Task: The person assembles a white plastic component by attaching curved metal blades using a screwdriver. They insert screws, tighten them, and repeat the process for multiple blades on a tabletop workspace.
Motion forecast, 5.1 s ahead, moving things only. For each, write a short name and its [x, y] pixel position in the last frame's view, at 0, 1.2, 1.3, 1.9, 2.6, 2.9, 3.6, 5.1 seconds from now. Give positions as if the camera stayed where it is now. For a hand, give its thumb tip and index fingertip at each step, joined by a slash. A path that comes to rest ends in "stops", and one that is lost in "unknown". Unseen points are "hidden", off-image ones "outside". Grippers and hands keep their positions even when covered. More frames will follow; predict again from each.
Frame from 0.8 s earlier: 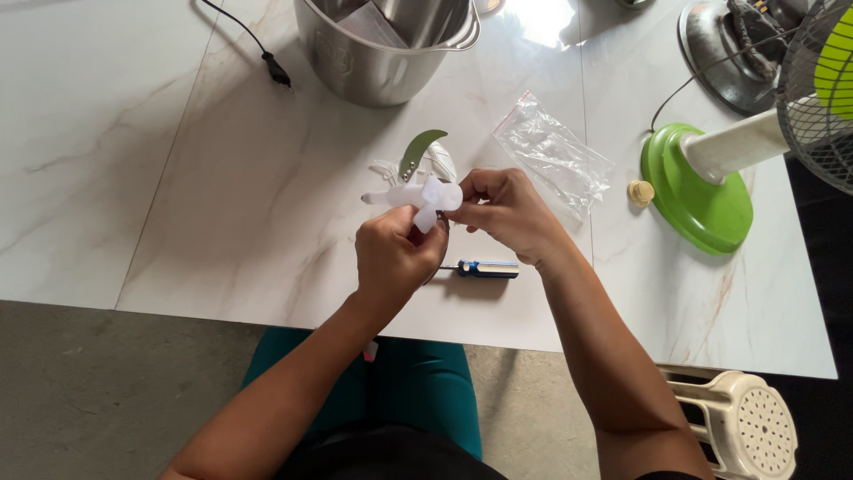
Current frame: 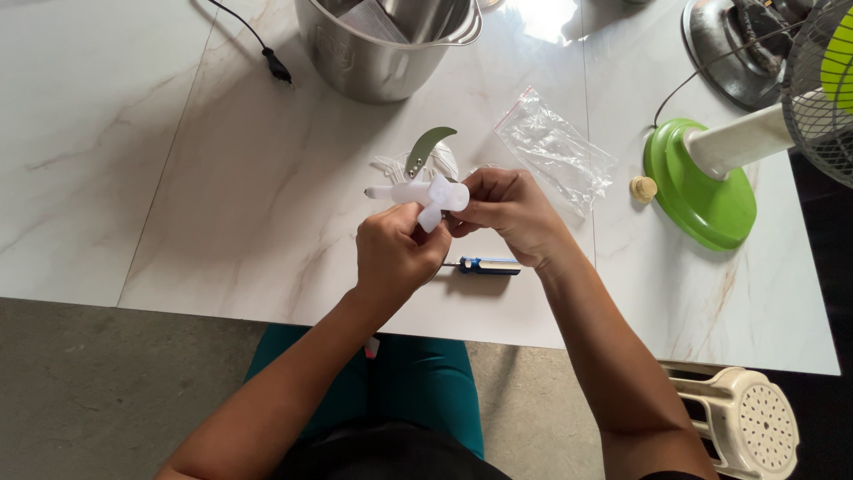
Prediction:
white plastic shaft with curved metal blades: [426, 196] [426, 186] [426, 186] [427, 187] [406, 173] [404, 171] [431, 184] [431, 184]
blue and white screwdriver: [464, 265] [464, 265] [464, 265] [464, 265] [464, 270] [517, 261] [556, 107] [529, 120]
left hand: [441, 222]/[422, 236] [431, 211]/[435, 223] [431, 211]/[436, 223] [437, 213]/[440, 226] [417, 196]/[418, 212] [417, 196]/[415, 213] [441, 209]/[439, 226] [441, 211]/[439, 228]
right hand: [456, 202]/[452, 196] [448, 199]/[441, 193] [449, 197]/[442, 193] [445, 201]/[444, 200] [490, 283]/[482, 250] [556, 273]/[551, 246] [636, 64]/[653, 25] [569, 49]/[582, 26]

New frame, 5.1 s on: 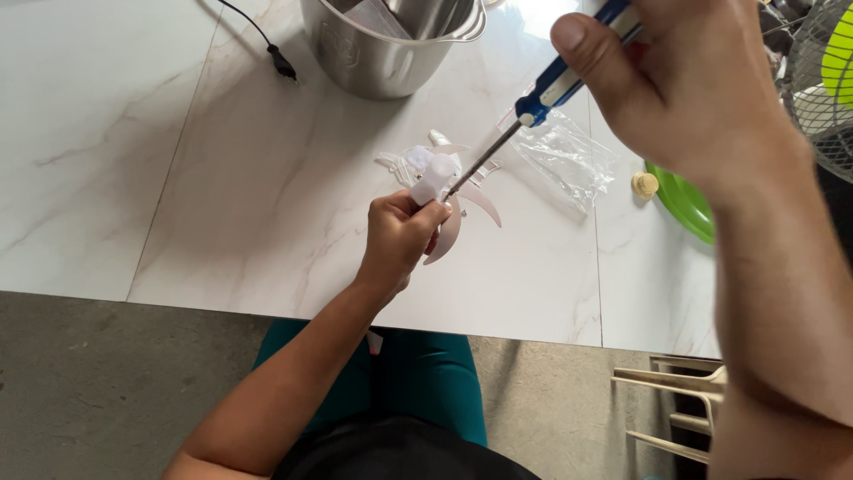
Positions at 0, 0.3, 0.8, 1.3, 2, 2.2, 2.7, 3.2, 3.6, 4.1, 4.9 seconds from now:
white plastic shaft with curved metal blades: [433, 179] [429, 178] [433, 177] [436, 177] [399, 135] [406, 138] [397, 139] [400, 143] [393, 139] [394, 133] [387, 133]
blue and white screwdriver: [530, 111] [527, 115] [528, 123] [528, 122] [540, 206] [547, 224] [519, 235] [531, 235] [511, 237] [516, 245] [512, 236]
left hand: [444, 205]/[441, 223] [438, 206]/[440, 221] [440, 205]/[441, 218] [444, 207]/[445, 222] [409, 167]/[388, 184] [412, 176]/[393, 181] [400, 174]/[382, 186] [407, 185]/[387, 188] [398, 176]/[371, 183] [397, 181]/[384, 179] [392, 178]/[378, 180]
right hand: [570, 39]/[583, 16] [571, 72]/[566, 26] [576, 80]/[594, 26] [575, 70]/[594, 29] [545, 234]/[552, 204] [553, 242]/[563, 219] [533, 276]/[533, 223] [537, 250]/[541, 227] [522, 279]/[522, 229] [540, 238]/[517, 264] [536, 229]/[523, 238]

